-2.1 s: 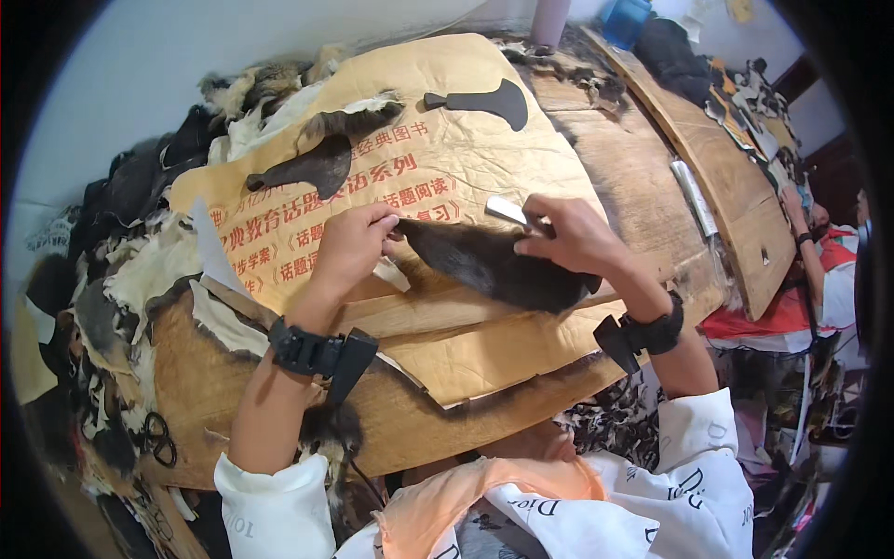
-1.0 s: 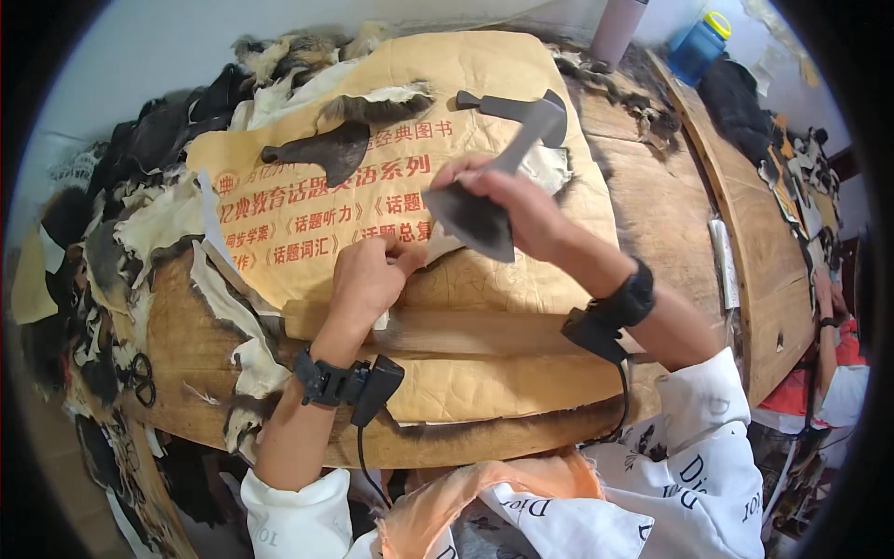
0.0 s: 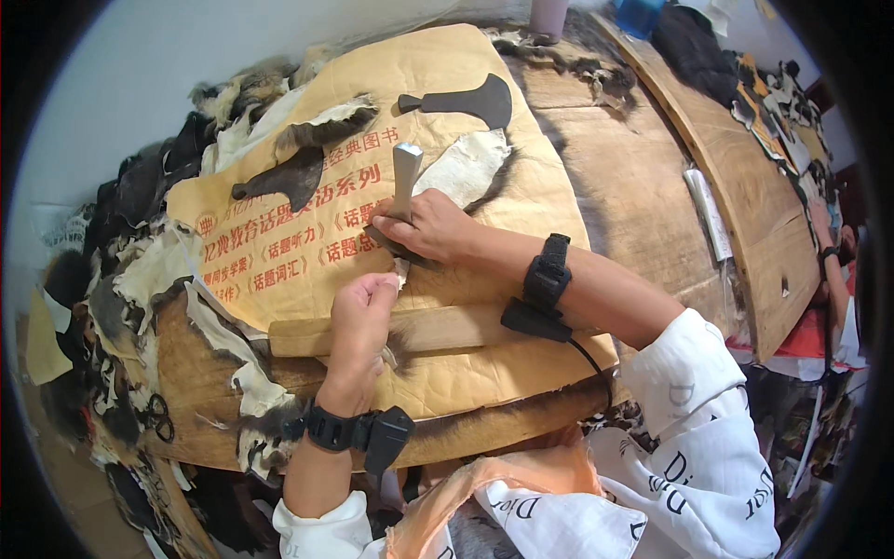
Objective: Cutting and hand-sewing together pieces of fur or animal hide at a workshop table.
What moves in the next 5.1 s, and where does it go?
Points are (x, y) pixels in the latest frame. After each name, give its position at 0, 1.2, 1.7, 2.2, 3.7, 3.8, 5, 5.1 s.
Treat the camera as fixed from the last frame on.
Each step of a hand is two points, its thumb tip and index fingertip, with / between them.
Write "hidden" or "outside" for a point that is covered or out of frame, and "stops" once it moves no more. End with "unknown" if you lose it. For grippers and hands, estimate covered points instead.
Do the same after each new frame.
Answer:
small dark fur piece with pale backing: (464, 172) (454, 192) stops
shiny steel crescent knife: (402, 207) (485, 192) stops
long wooden bar: (440, 328) (440, 328) (440, 328) (440, 328) (340, 229) (336, 238) (363, 267) (363, 267)
brown paper sheet with red print: (366, 203) (366, 203) (366, 203) (366, 203) (339, 268) (345, 270) (354, 220) (354, 220)
sewing needle with thread: hidden (715, 233) hidden hidden hidden hidden (252, 321) (254, 319)
left hand: (392, 278)/(402, 282) (499, 410)/(507, 405) (376, 445)/(390, 435) (163, 323)/(174, 320) (192, 263)/(204, 241) (201, 257)/(213, 228) (245, 320)/(245, 304) (246, 316)/(249, 302)
right hand: (386, 237)/(380, 226) (715, 233)/(715, 225) (738, 237)/(738, 238) (536, 290)/(524, 274) (299, 281)/(280, 232) (294, 286)/(274, 237) (260, 329)/(260, 324) (276, 344)/(277, 341)

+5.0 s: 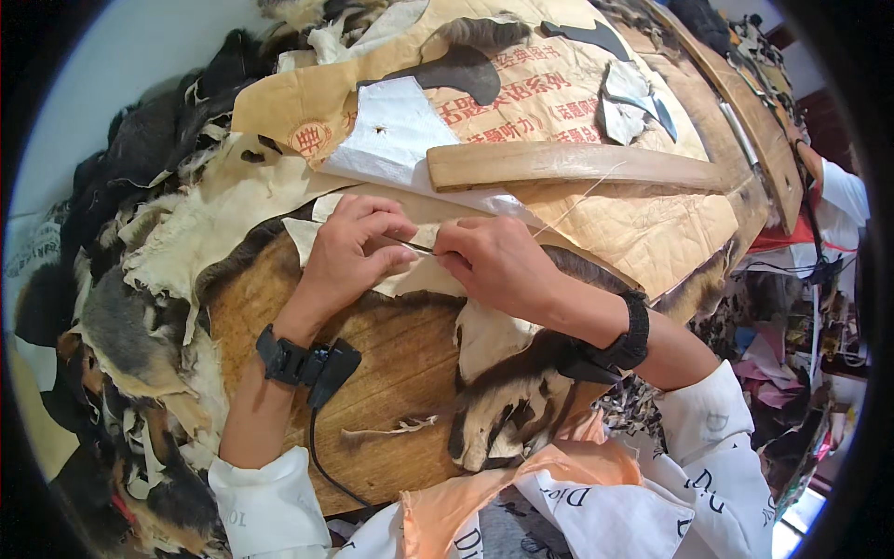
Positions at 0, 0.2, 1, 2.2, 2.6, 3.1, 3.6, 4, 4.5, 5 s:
long pale hide strip with fur edge: (440, 279) (444, 279) (437, 271) (454, 272) (426, 257) (413, 265) (443, 273) stops
sewing needle with thread: (430, 252) (431, 249) (434, 239) (434, 244) (432, 245) (472, 240) (531, 234) (675, 183) (553, 237) (457, 279)
left hand: (406, 259)/(406, 233) (400, 254)/(408, 232) (411, 256)/(419, 236) (406, 251)/(417, 237) (406, 249)/(415, 233) (415, 251)/(418, 232) (411, 258)/(424, 239) (411, 251)/(425, 237) (411, 247)/(425, 224) (416, 233)/(409, 226)
right hand: (449, 258)/(447, 252) (491, 268)/(486, 266) (445, 258)/(451, 237) (459, 235)/(457, 230) (440, 249)/(447, 210) (444, 259)/(430, 239) (527, 236)/(520, 242) (692, 167)/(671, 157) (506, 318)/(504, 302) (472, 280)/(474, 266)

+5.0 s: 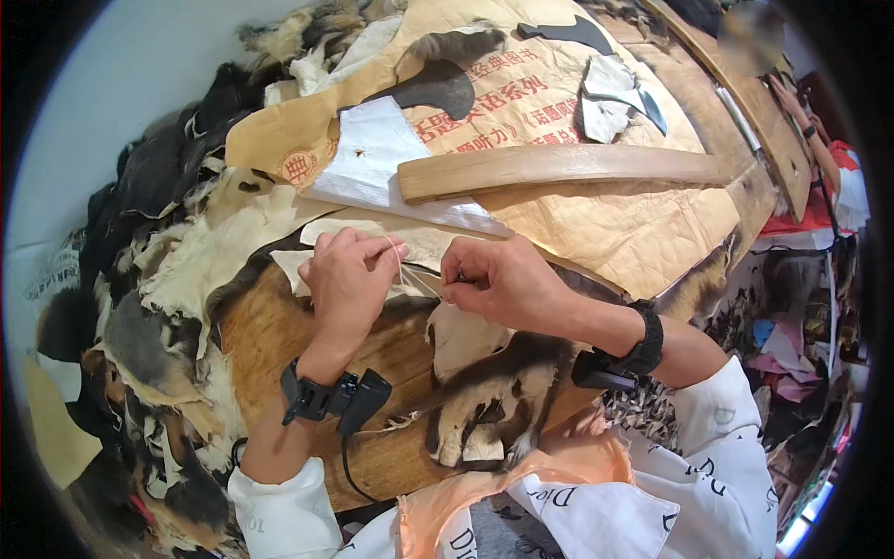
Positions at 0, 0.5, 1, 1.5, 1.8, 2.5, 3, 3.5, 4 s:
long pale hide strip with fur edge: (430, 286) (439, 286) (408, 280) (424, 289) (423, 289) (438, 286) stops
sewing needle with thread: (439, 293) (464, 280) (415, 313) (433, 277) (430, 281) (461, 288) (484, 293) (495, 292) (508, 291)
left hand: (401, 250)/(397, 243) (402, 253)/(398, 255) (382, 249)/(377, 245) (408, 268)/(404, 253) (405, 264)/(401, 258) stops
right hand: (452, 294)/(455, 280) (476, 267)/(477, 255) (449, 339)/(441, 325) (451, 291)/(449, 281) (448, 290)/(448, 276) (501, 408)/(488, 411) (500, 288)/(502, 279) (504, 370)/(497, 369) (529, 290)/(526, 282)

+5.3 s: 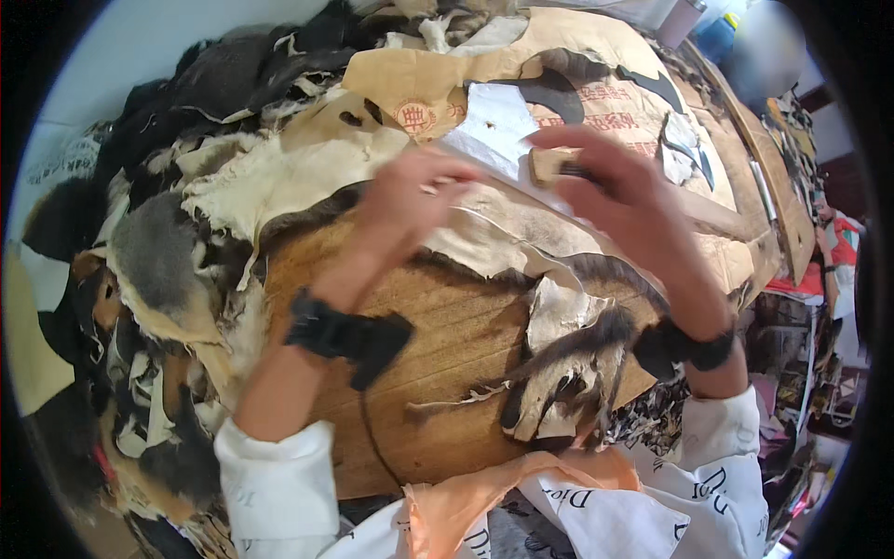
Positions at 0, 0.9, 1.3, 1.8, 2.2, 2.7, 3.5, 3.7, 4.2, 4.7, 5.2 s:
long pale hide strip with fur edge: (510, 256) (472, 256) (473, 252) (476, 247) (478, 259) (481, 260) (474, 257) (478, 257) (494, 253) (492, 257) (500, 243)
sewing needle with thread: hidden hidden (447, 203) (447, 202) (446, 206) hidden hidden hidden (509, 124) (455, 188) (449, 189)
left hand: (471, 191)/(476, 177) (422, 217)/(433, 192) (429, 209)/(437, 194) (428, 209)/(436, 196) (425, 206)/(433, 197) (431, 199)/(434, 192) (430, 200)/(433, 188) (428, 199)/(434, 186) (425, 212)/(432, 199) (420, 195)/(431, 178) (430, 177)/(432, 160)
right hand: (567, 185)/(543, 164) (452, 220)/(459, 196) (460, 209)/(461, 199) (466, 195)/(467, 196) (453, 205)/(470, 184) (451, 211)/(441, 180) (456, 210)/(442, 187) (444, 213)/(432, 205) (512, 119)/(502, 124) (473, 172)/(478, 171) (467, 185)/(469, 184)

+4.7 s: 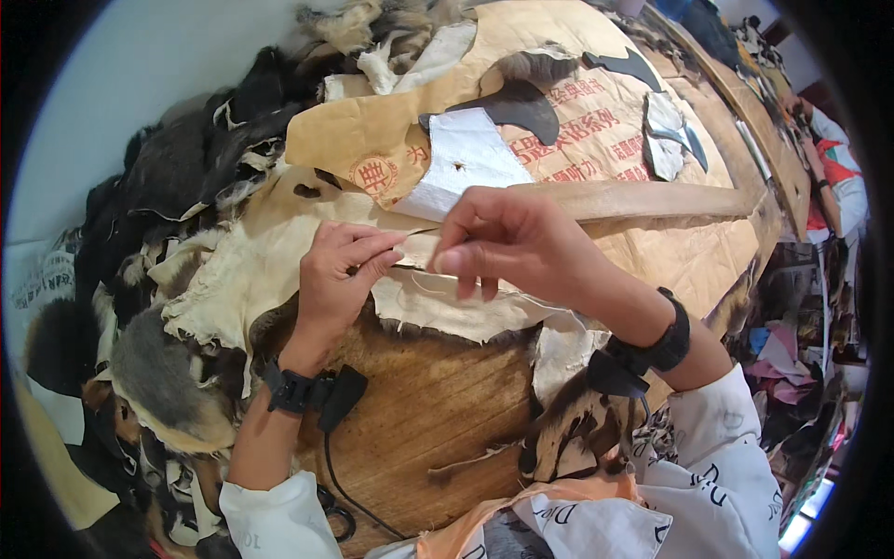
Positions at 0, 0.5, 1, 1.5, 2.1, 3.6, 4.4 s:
long pale hide strip with fur edge: (482, 316) (482, 309) (458, 319) (463, 318) (467, 319) (480, 309) (428, 228)
sewing needle with thread: (426, 273) (423, 261) (442, 281) (458, 283) (432, 279) (482, 221) hidden
left hand: (396, 264)/(403, 244) (400, 251)/(398, 232) (415, 271)/(416, 252) (416, 271)/(418, 258) (414, 300)/(424, 282) (438, 271)/(438, 277) (502, 330)/(508, 308)
right hand: (442, 252)/(447, 244) (440, 254)/(443, 248) (465, 290)/(471, 291) (485, 289)/(480, 285) (448, 286)/(443, 283) (490, 213)/(488, 231) (562, 322)/(556, 315)

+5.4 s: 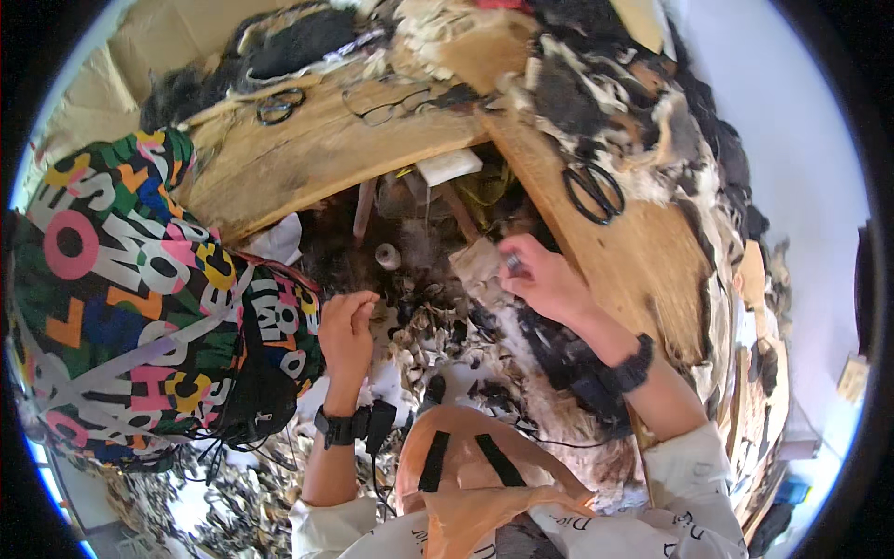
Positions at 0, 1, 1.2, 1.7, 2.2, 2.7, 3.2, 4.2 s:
length of white thread: hidden (435, 223) (437, 247) (512, 288) (552, 327) (532, 371) (592, 380) (515, 265)
left hand: (368, 306)/(370, 300) (355, 324)/(359, 320) (370, 317)/(373, 312) (473, 346)/(476, 345) (516, 387)/(519, 384) (566, 425)/(563, 430) (546, 462)/(549, 463) (584, 358)/(590, 356)
right hand: (504, 279)/(503, 248) (437, 251)/(439, 248) (439, 278)/(442, 277) (552, 356)/(542, 356) (584, 388)/(575, 388) (587, 390)/(577, 392) (654, 479)/(646, 486) outside

